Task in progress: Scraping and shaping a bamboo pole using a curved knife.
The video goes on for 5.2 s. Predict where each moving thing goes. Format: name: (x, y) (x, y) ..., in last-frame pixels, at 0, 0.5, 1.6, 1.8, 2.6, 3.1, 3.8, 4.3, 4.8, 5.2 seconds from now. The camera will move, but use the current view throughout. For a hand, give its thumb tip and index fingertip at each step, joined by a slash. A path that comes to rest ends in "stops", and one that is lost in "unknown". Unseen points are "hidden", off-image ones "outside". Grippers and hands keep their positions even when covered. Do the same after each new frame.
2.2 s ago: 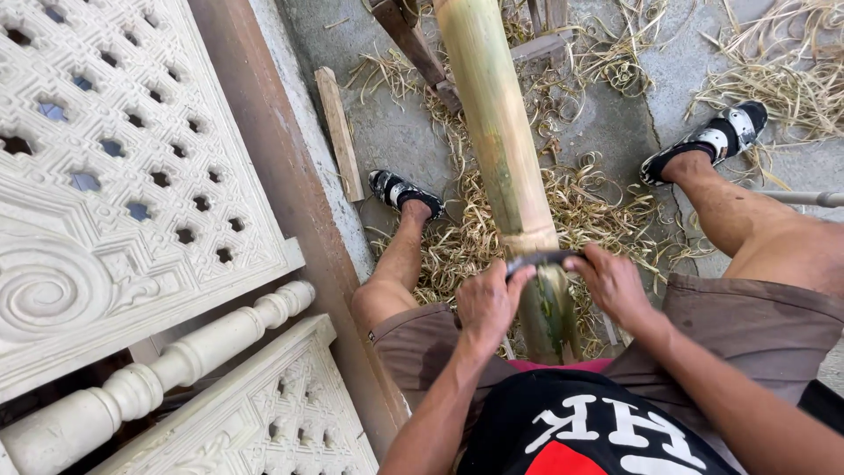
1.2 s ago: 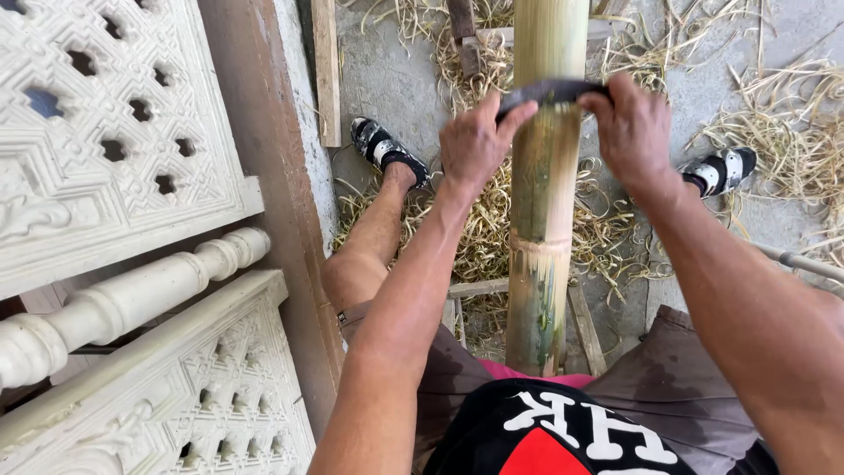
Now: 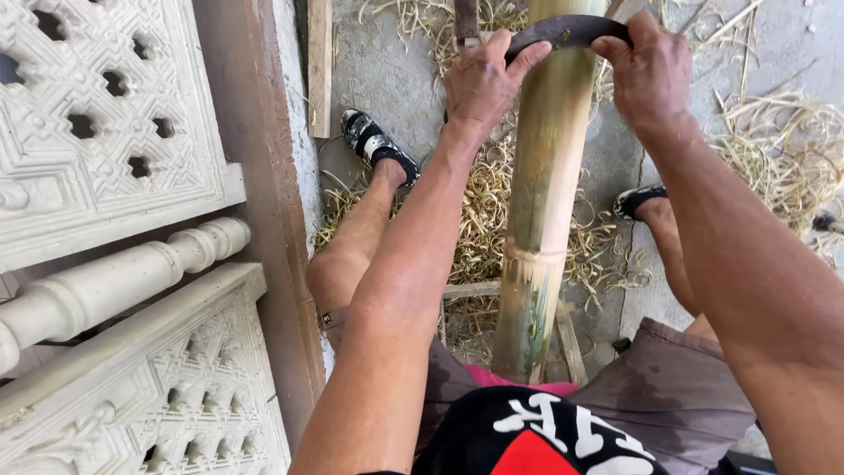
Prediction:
curved knife with wooden handle: (563, 29) (544, 197) (551, 124) (548, 171) (525, 220) (550, 55) (528, 242) (524, 159) (533, 100) (515, 233)
left hand: (544, 53)/(510, 64) (529, 215)/(495, 220) (528, 140)/(501, 147) (530, 192)/(500, 195) (510, 229)/(485, 234) (533, 75)/(504, 80) (509, 261)/(484, 262) (503, 174)/(485, 182) (513, 129)/(491, 135) (494, 244)/(477, 247)
right hand: (598, 47)/(618, 55) (579, 204)/(609, 218) (590, 125)/(615, 145) (584, 179)/(614, 197) (562, 235)/(581, 242) (588, 61)/(618, 69) (563, 249)/(594, 263) (564, 170)/(583, 181) (569, 109)/(603, 126) (555, 235)/(577, 253)

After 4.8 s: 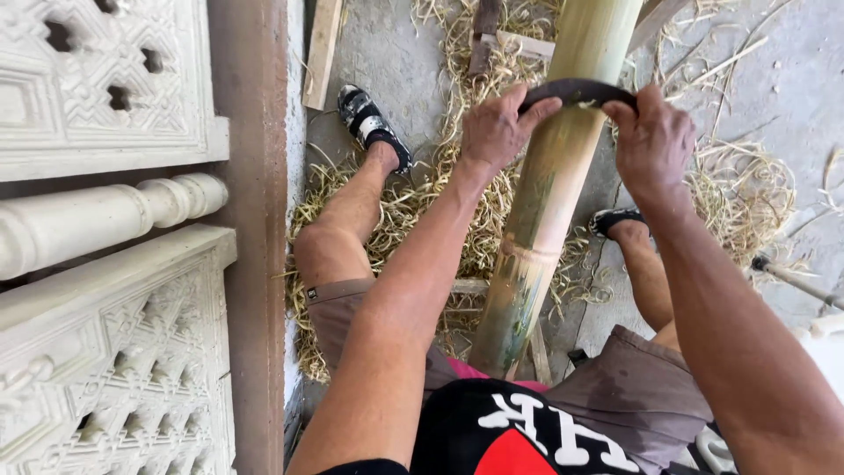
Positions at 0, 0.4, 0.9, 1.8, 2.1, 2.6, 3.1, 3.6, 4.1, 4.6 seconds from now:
curved knife with wooden handle: (572, 90) (531, 218) (539, 168) (526, 229) (520, 241) (582, 66) (527, 260) (569, 223) (579, 220) (579, 223)
left hand: (552, 113)/(523, 118) (511, 225)/(488, 228) (524, 182)/(506, 182) (504, 243)/(482, 244) (507, 254)/(484, 250) (558, 88)/(532, 92) (504, 275)/(476, 277) (551, 237)/(515, 237) (554, 237)/(516, 241) (561, 247)/(533, 237)
right hand: (605, 104)/(632, 127) (571, 225)/(588, 245) (577, 190)/(596, 204) (561, 245)/(587, 264) (552, 270)/(567, 285) (618, 78)/(640, 96) (561, 275)/(584, 288) (594, 239)/(610, 249) (602, 244)/(613, 255) (596, 248)/(601, 256)

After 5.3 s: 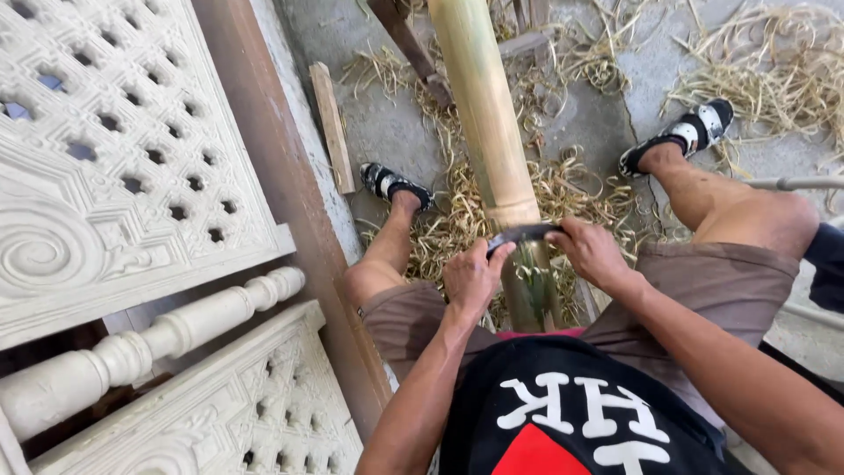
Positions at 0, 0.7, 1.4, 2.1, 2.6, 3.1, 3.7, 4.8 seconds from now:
curved knife with wooden handle: (522, 234) (527, 259) (526, 268) (531, 263) (524, 211) (515, 200) (530, 261) (511, 210)
left hand: (509, 247)/(485, 261) (526, 271)/(498, 277) (524, 279)/(498, 286) (524, 269)/(499, 279) (516, 227)/(489, 241) (511, 222)/(487, 238) (524, 265)/(495, 273) (500, 223)/(481, 236)
right hand: (551, 232)/(568, 235) (557, 262)/(571, 268) (556, 282)/(568, 287) (561, 260)/(575, 263) (546, 217)/(571, 216) (541, 204)/(563, 210) (561, 268)/(581, 275) (534, 212)/(559, 210)

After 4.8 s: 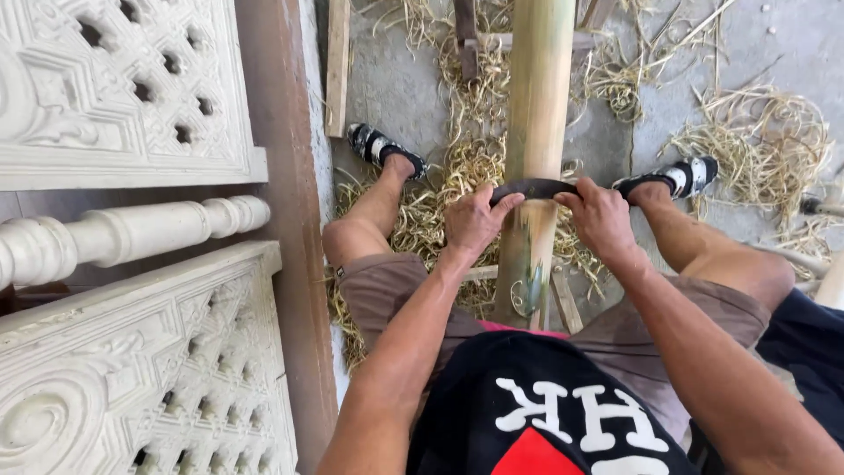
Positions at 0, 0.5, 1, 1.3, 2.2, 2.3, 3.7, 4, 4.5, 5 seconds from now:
curved knife with wooden handle: (531, 187) (527, 189) (528, 253) (524, 179) (522, 189) (517, 211) (510, 211) (504, 234) (506, 246) (507, 190)
left hand: (519, 197)/(491, 206) (520, 211)/(496, 220) (520, 260)/(488, 257) (513, 190)/(485, 200) (511, 198)/(486, 203) (506, 220)/(479, 224) (499, 215)/(475, 216) (501, 250)/(485, 243) (493, 237)/(472, 233) (498, 209)/(479, 207)
right hand: (554, 195)/(578, 200) (559, 204)/(575, 214) (557, 265)/(572, 280) (550, 185)/(574, 192) (549, 199)/(573, 207) (550, 228)/(570, 239) (539, 215)/(562, 226) (532, 250)/(552, 259) (538, 259)/(556, 265) (534, 203)/(557, 209)

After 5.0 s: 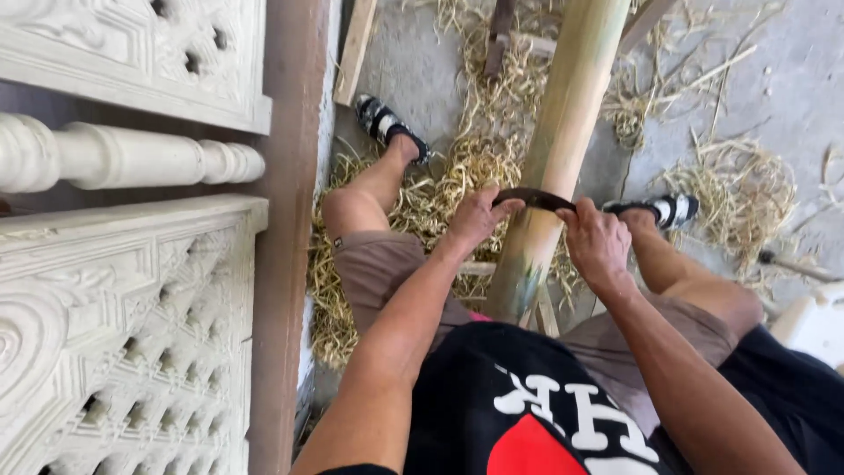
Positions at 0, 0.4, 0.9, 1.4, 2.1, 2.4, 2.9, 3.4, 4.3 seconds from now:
curved knife with wooden handle: (531, 197) (520, 227) (517, 257) (531, 235) (411, 134) (384, 132) (396, 156) (438, 202) (468, 187)
long bamboo pole: (567, 125) (567, 125) (567, 125) (567, 125) (567, 125) (567, 125) (567, 125) outside (678, 13)
left hand: (520, 213)/(498, 209) (514, 249)/(493, 241) (508, 251)/(488, 247) (521, 241)/(496, 239) (419, 173)/(422, 181) (396, 189)/(405, 201) (415, 215)/(410, 222) (465, 250)/(450, 248) (500, 218)/(485, 237)
right hand: (558, 214)/(577, 223) (545, 255)/(559, 262) (554, 269)/(570, 285) (564, 250)/(576, 258) (588, 273)/(592, 268) (572, 269)/(572, 281) (554, 252)/(561, 251) (526, 242)/(564, 226) (526, 246)/(562, 235)

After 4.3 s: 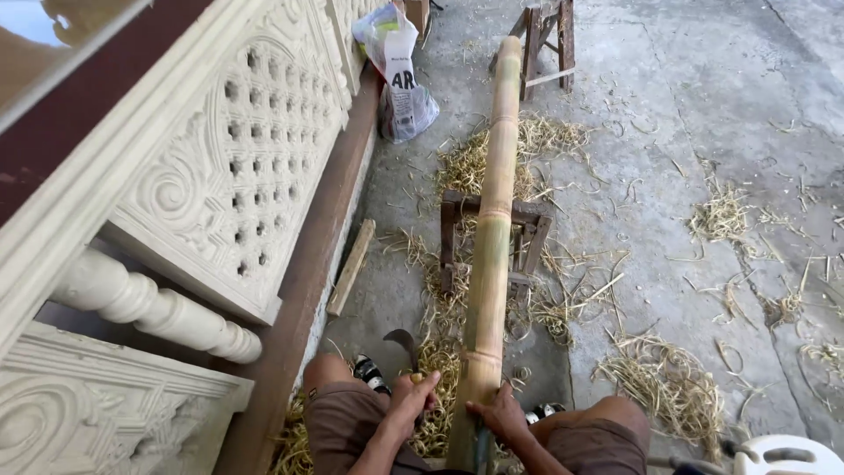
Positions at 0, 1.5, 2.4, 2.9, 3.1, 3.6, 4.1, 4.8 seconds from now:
curved knife with wooden handle: (410, 351) (419, 320) (420, 283) (466, 315) (471, 280) (479, 273) (477, 324) (477, 267)
long bamboo pole: (493, 231) (477, 264) (461, 259) (471, 280) stops
left hand: (438, 373)/(431, 392) (444, 356)/(432, 364) (400, 312)/(405, 320) (449, 319)/(438, 335) (460, 283)/(452, 294) (467, 276)/(453, 288) (461, 327)/(448, 342) (464, 273)/(452, 289)
right hand: (471, 401)/(503, 389) (462, 372)/(507, 370) (454, 369)/(494, 361) (508, 305)/(520, 298) (497, 283)/(504, 293) (495, 277)/(509, 286) (498, 324)/(514, 335) (494, 275)/(507, 285)

